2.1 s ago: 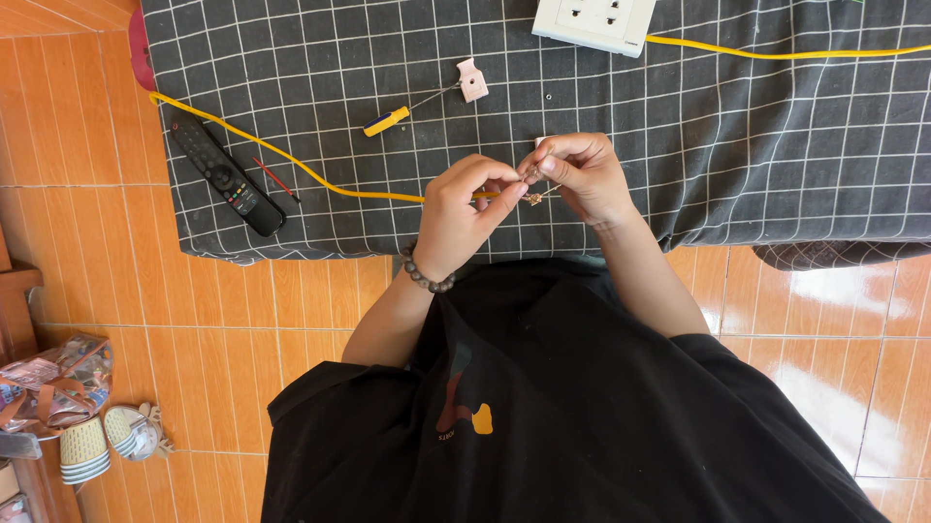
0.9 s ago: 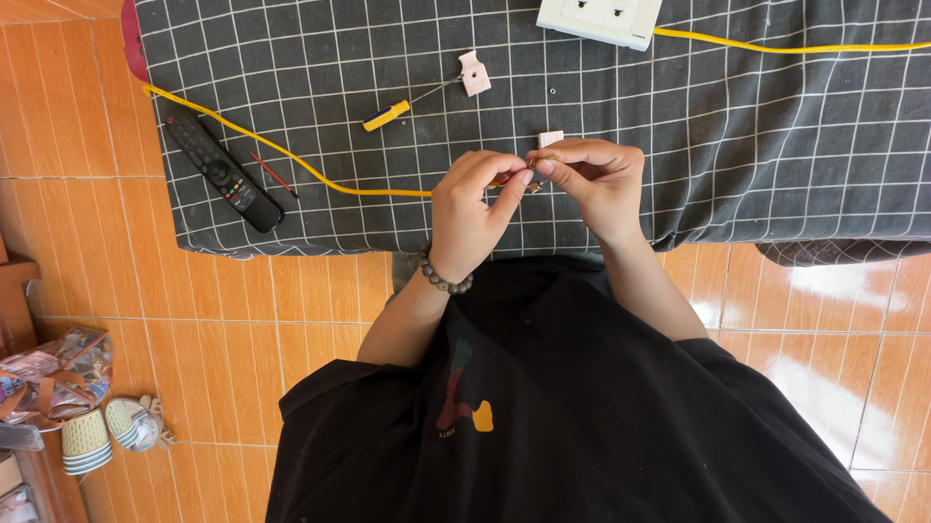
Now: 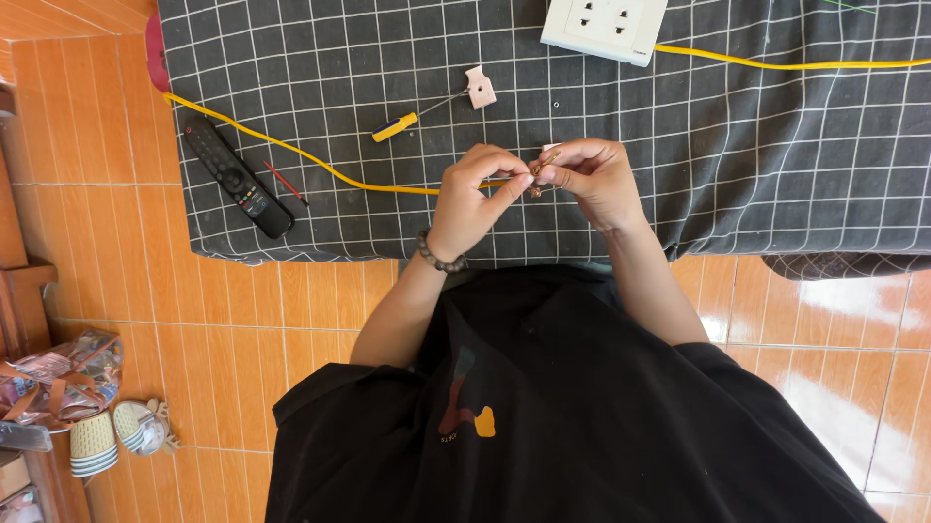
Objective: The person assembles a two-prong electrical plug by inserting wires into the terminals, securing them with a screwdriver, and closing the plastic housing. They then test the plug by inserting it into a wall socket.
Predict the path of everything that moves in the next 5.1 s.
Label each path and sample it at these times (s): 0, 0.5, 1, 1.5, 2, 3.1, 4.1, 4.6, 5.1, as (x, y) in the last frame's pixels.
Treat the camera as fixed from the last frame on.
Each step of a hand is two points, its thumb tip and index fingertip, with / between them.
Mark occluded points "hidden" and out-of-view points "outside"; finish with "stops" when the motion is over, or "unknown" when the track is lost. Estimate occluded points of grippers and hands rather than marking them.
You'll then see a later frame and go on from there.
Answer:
yellow and blue screwdriver: (413, 118) (408, 113) (455, 178) (458, 190) (468, 195) (408, 108) stops
yellow cable with metal prongs: (359, 185) (390, 176) (337, 161) (339, 164) (349, 172) (336, 187) (351, 187) (355, 177) (360, 173)
left hand: (526, 172)/(526, 176) (389, 137)/(396, 112) (449, 184)/(446, 170) (451, 183)/(450, 185) (466, 203)/(459, 210) (416, 121)/(413, 104) (527, 174)/(522, 165) (535, 164)/(529, 163) (537, 164)/(524, 163)
right hand: (538, 171)/(541, 155) (558, 173)/(559, 159) (563, 178)/(568, 163) (556, 186)/(565, 173) (550, 193)/(559, 181) (542, 176)/(540, 167) (544, 162)/(562, 135) (557, 163)/(540, 143) (552, 170)/(540, 146)

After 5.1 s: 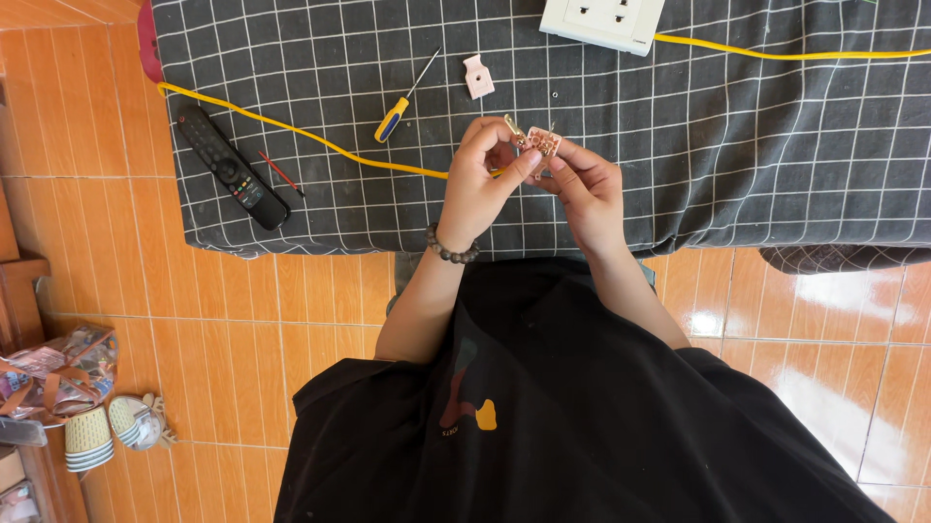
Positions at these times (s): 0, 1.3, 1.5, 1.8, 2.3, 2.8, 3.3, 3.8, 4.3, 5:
pink plug base half: (541, 144) (541, 127) (537, 129) (541, 134) (555, 122) (576, 108) (554, 146) (538, 167) (538, 173) (535, 184)
yellow cable with metal prongs: (358, 160) (364, 152) (362, 152) (363, 149) (361, 155) (375, 175) (363, 188) (378, 206) (373, 208) (368, 214)
left hand: (537, 152)/(523, 151) (532, 138)/(519, 132) (530, 139)/(517, 132) (536, 145)/(520, 135) (508, 154)/(508, 129) (542, 179)/(550, 164) (522, 133)/(546, 130) (515, 136)/(522, 152) (515, 136)/(524, 166) (516, 151)/(528, 178)
right hand: (552, 158)/(540, 134) (536, 150)/(546, 119) (531, 153)/(540, 121) (527, 151)/(538, 123) (559, 122)/(552, 106) (591, 110)/(580, 94) (562, 138)/(552, 125) (544, 158)/(530, 148) (539, 166)/(530, 156) (538, 174)/(525, 174)

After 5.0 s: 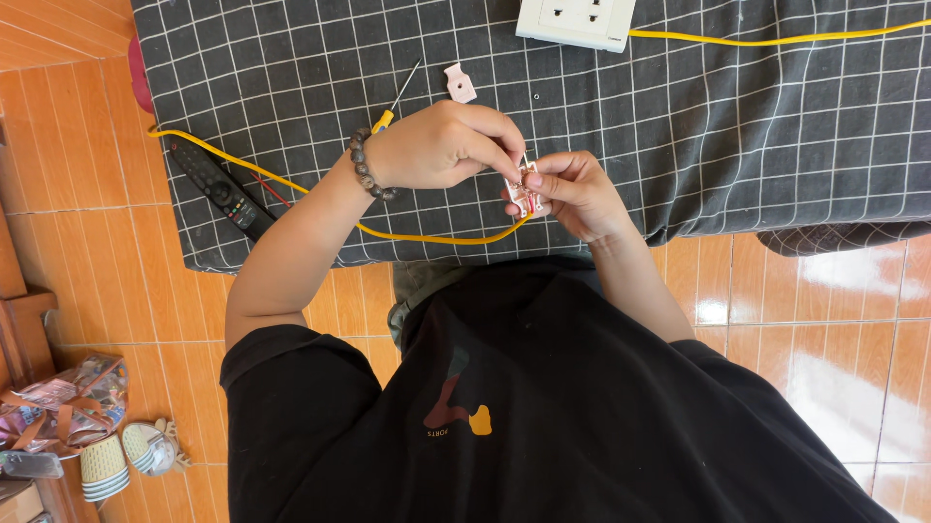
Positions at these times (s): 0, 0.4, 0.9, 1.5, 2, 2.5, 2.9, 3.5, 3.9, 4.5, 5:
pink plug cover half: (460, 84) (460, 84) (460, 84) (460, 84) (460, 84) (460, 84) (460, 84) (471, 93) (507, 114) (532, 129) (533, 124)
pink plug base half: (525, 187) (519, 191) (526, 188) (551, 157) (556, 152) (557, 148) (550, 133) (537, 128) stops
yellow cable with metal prongs: (364, 228) (362, 232) (343, 206) (366, 206) (367, 202) (369, 202) (366, 200) (347, 199) (347, 203) (350, 211) (351, 211)
left hand: (504, 156)/(517, 183) (499, 168)/(510, 195) (508, 172)/(525, 191) (555, 182)/(548, 137) (550, 175)/(546, 131) (547, 177)/(536, 132) (529, 158)/(517, 119) (463, 106)/(476, 84) (509, 128)/(500, 99) (534, 143)/(531, 121) (532, 138)/(532, 121)
right hand: (528, 177)/(515, 177) (519, 186)/(510, 180) (516, 193)/(516, 177) (545, 150)/(547, 146) (553, 147)/(553, 142) (554, 146)/(560, 134) (546, 131)/(546, 120) (534, 123)/(531, 121) (533, 124)/(532, 115) (528, 133)/(529, 116) (526, 137)/(528, 110)

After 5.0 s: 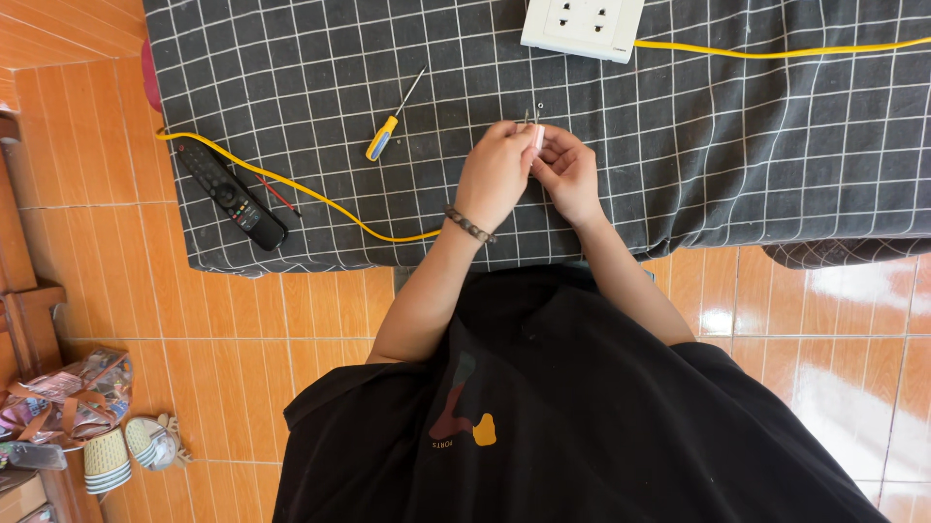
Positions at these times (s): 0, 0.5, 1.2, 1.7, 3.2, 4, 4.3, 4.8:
pink plug cover half: (535, 138) (534, 134) (530, 154) (530, 151) (542, 162) (539, 143) (538, 141) (553, 131)
pink plug base half: (540, 139) (538, 136) (531, 147) (531, 146) (543, 158) (539, 140) (538, 137) (555, 128)
yellow cable with metal prongs: (354, 219) (352, 218) (350, 226) (351, 224) (361, 216) (356, 205) (353, 204) (355, 194)
tiny metal nut: (540, 105) (540, 105) (540, 105) (540, 105) hidden (540, 147) (538, 146) (550, 138)
left hand: (535, 151)/(536, 134) (528, 144)/(536, 125) (540, 178)/(535, 119) (525, 147)/(535, 127) (508, 119)/(508, 118) (531, 146)/(523, 117) (531, 144)/(520, 123) (545, 136)/(530, 120)
right hand: (529, 150)/(531, 123) (540, 161)/(530, 117) (527, 158)/(522, 135) (527, 159)/(524, 134) (534, 177)/(533, 153) (533, 154)/(535, 126) (532, 154)/(533, 127) (545, 144)/(546, 134)

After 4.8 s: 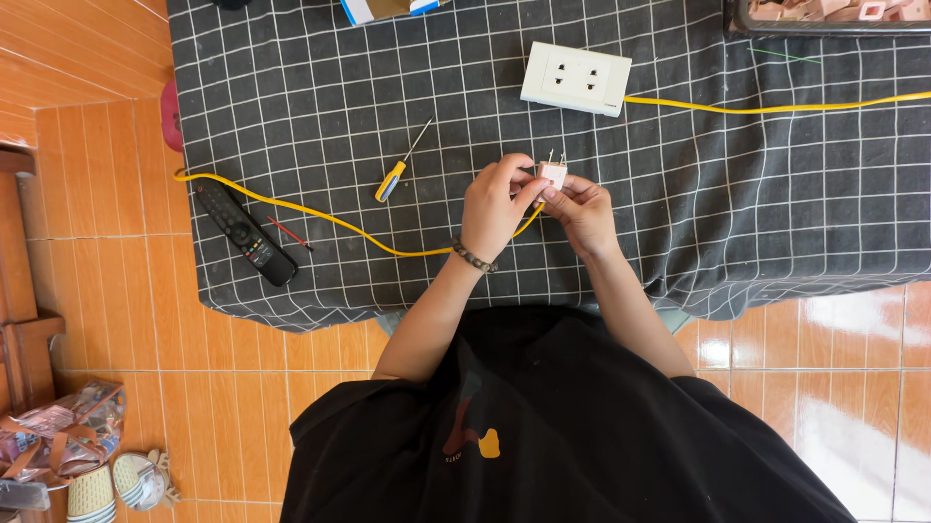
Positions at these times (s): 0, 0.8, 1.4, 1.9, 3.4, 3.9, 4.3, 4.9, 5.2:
yellow and blue screwdriver: (402, 164) (402, 164) (402, 164) (402, 164) (402, 164) (402, 164) (402, 164) (404, 183) (472, 210)
pink plug cover half: (551, 177) (564, 167) (561, 166) (559, 169) (515, 166) (521, 167) stops
pink plug base half: (553, 173) (565, 161) (561, 161) (560, 163) (515, 158) (522, 158) stops
yellow cable with metal prongs: (364, 232) (372, 214) (371, 214) (370, 217) (352, 242) (352, 241) (351, 242) (346, 234) (357, 240)
tiny metal nut: (549, 181) (564, 170) (559, 169) (558, 173) hidden hidden hidden hidden hidden
left hand: (544, 180)/(530, 166) (527, 201)/(526, 194) (526, 197)/(525, 193) (528, 201)/(526, 196) (520, 169)/(497, 130) (526, 171)/(525, 150) (505, 171)/(503, 148) (397, 191)/(409, 171) (464, 218)/(466, 194)
right hand: (544, 187)/(545, 177) (556, 176)/(557, 166) (553, 178)/(554, 169) (553, 176)/(554, 167) (501, 183)/(506, 166) (507, 180)/(512, 165) (509, 178)/(512, 165) (518, 175)/(517, 166) (520, 175)/(519, 167)

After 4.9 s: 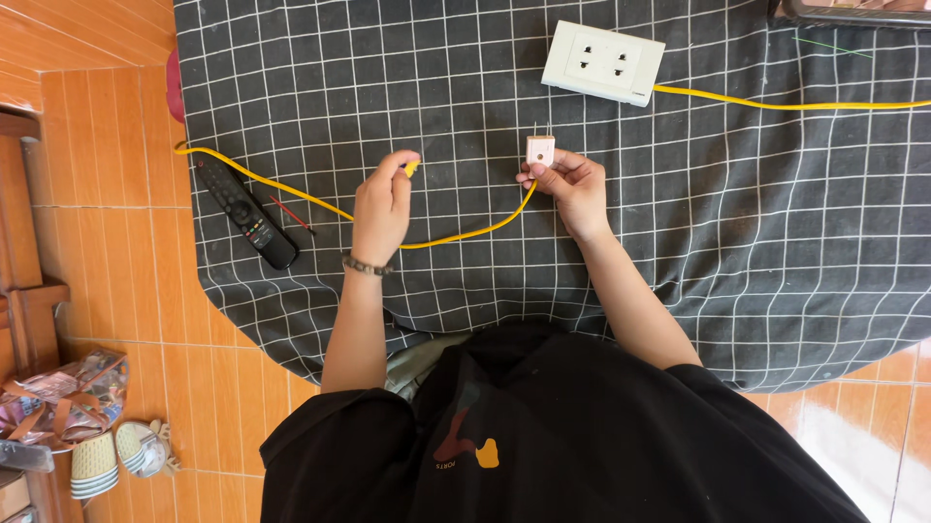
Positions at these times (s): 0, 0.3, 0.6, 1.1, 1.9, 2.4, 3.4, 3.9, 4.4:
yellow and blue screwdriver: (412, 166) (482, 198) (495, 194) (501, 188) hidden hidden hidden hidden hidden
left hand: (404, 174)/(417, 153) (473, 207)/(477, 181) (493, 208)/(493, 192) (496, 195)/(493, 191) (557, 153)/(550, 146) (533, 152)/(535, 136) (552, 150)/(557, 137) (564, 170)/(566, 158) (558, 162)/(556, 157)

